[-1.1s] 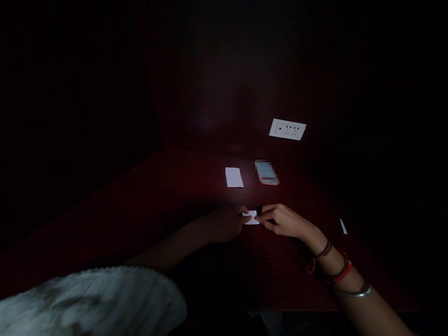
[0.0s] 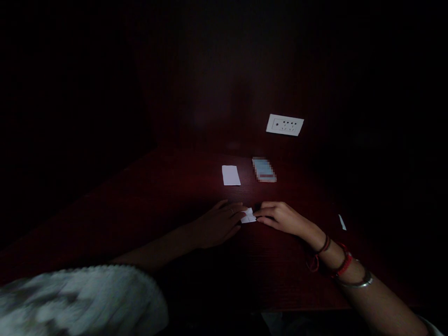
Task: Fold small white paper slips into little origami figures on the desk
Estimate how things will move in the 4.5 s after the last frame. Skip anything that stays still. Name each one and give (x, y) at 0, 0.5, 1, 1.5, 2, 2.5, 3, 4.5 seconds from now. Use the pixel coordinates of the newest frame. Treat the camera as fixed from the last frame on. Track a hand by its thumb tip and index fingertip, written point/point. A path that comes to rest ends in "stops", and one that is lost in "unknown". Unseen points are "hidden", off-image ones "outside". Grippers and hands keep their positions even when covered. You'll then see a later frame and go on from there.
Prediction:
left hand: (241, 228)/(249, 217) (241, 230)/(252, 221) (242, 230)/(253, 221) (243, 231)/(253, 223) (246, 237)/(253, 223) stops

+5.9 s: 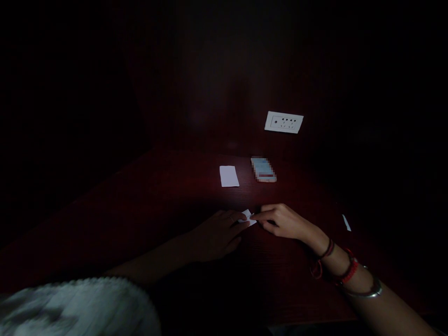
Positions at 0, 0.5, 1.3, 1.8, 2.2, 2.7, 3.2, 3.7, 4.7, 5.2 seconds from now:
right hand: (264, 222)/(249, 220) (263, 222)/(250, 223) (264, 221)/(253, 224) (264, 219)/(254, 219) (257, 220)/(253, 221) (258, 222)/(253, 222) (258, 222)/(258, 226) (263, 226)/(260, 229) (264, 223)/(257, 222) (262, 224)/(251, 225)

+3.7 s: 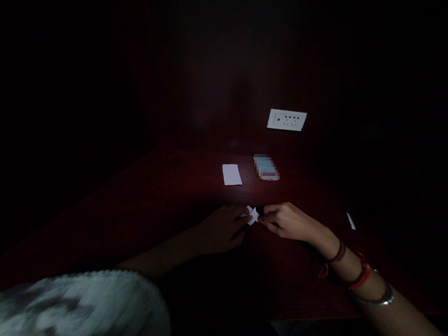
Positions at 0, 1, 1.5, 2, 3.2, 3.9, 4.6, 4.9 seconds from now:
left hand: (244, 235)/(255, 218) (242, 230)/(255, 218) (242, 231)/(255, 217) (240, 229)/(253, 218) (240, 229)/(254, 218) (238, 228)/(254, 217) (238, 228)/(254, 218) (237, 217)/(251, 208)
right hand: (267, 223)/(264, 226) (268, 220)/(261, 219) (266, 221)/(255, 221) (267, 220)/(253, 218) (266, 221)/(255, 221) (266, 221)/(251, 218) (267, 219)/(258, 219) (265, 223)/(254, 215)

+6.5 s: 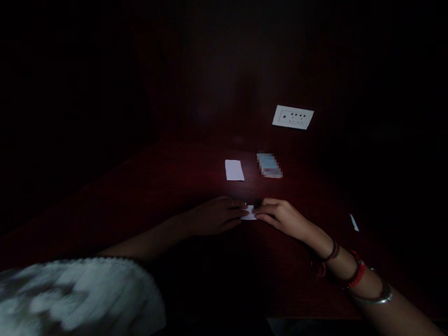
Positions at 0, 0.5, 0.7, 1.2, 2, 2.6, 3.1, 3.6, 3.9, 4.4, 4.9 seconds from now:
right hand: (260, 217)/(254, 217) (260, 210)/(257, 214) (260, 209)/(259, 213) (260, 210)/(260, 213) (259, 210)/(259, 214) (262, 207)/(260, 208) (264, 218)/(255, 217) (265, 218)/(255, 218) (260, 212)/(253, 210) (259, 211)/(258, 214) (259, 212)/(257, 214)

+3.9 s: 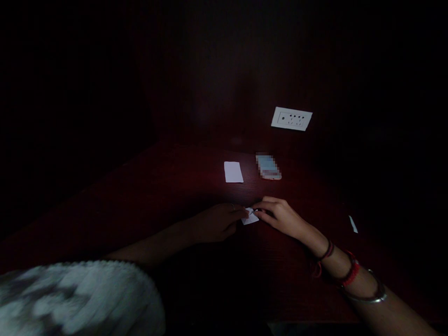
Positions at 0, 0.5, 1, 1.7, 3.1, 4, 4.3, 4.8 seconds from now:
right hand: (259, 214)/(252, 212) (258, 213)/(257, 216) (258, 214)/(256, 215) (265, 217)/(251, 217) (259, 215)/(256, 214) (261, 218)/(254, 220) (263, 219)/(253, 219) (264, 220)/(256, 221)

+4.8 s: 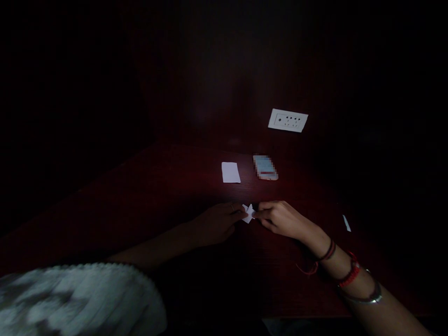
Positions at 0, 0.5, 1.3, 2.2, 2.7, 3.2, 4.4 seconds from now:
left hand: (233, 225)/(250, 217) (232, 227)/(250, 217) (239, 221)/(246, 212) (237, 218)/(244, 210) (236, 203)/(242, 195) (239, 226)/(248, 223) (234, 224)/(250, 218)
right hand: (262, 220)/(254, 221) (266, 214)/(254, 212) (257, 222)/(246, 214) (257, 218)/(247, 208) (259, 214)/(251, 193) (258, 221)/(248, 217) (253, 213)/(251, 217)

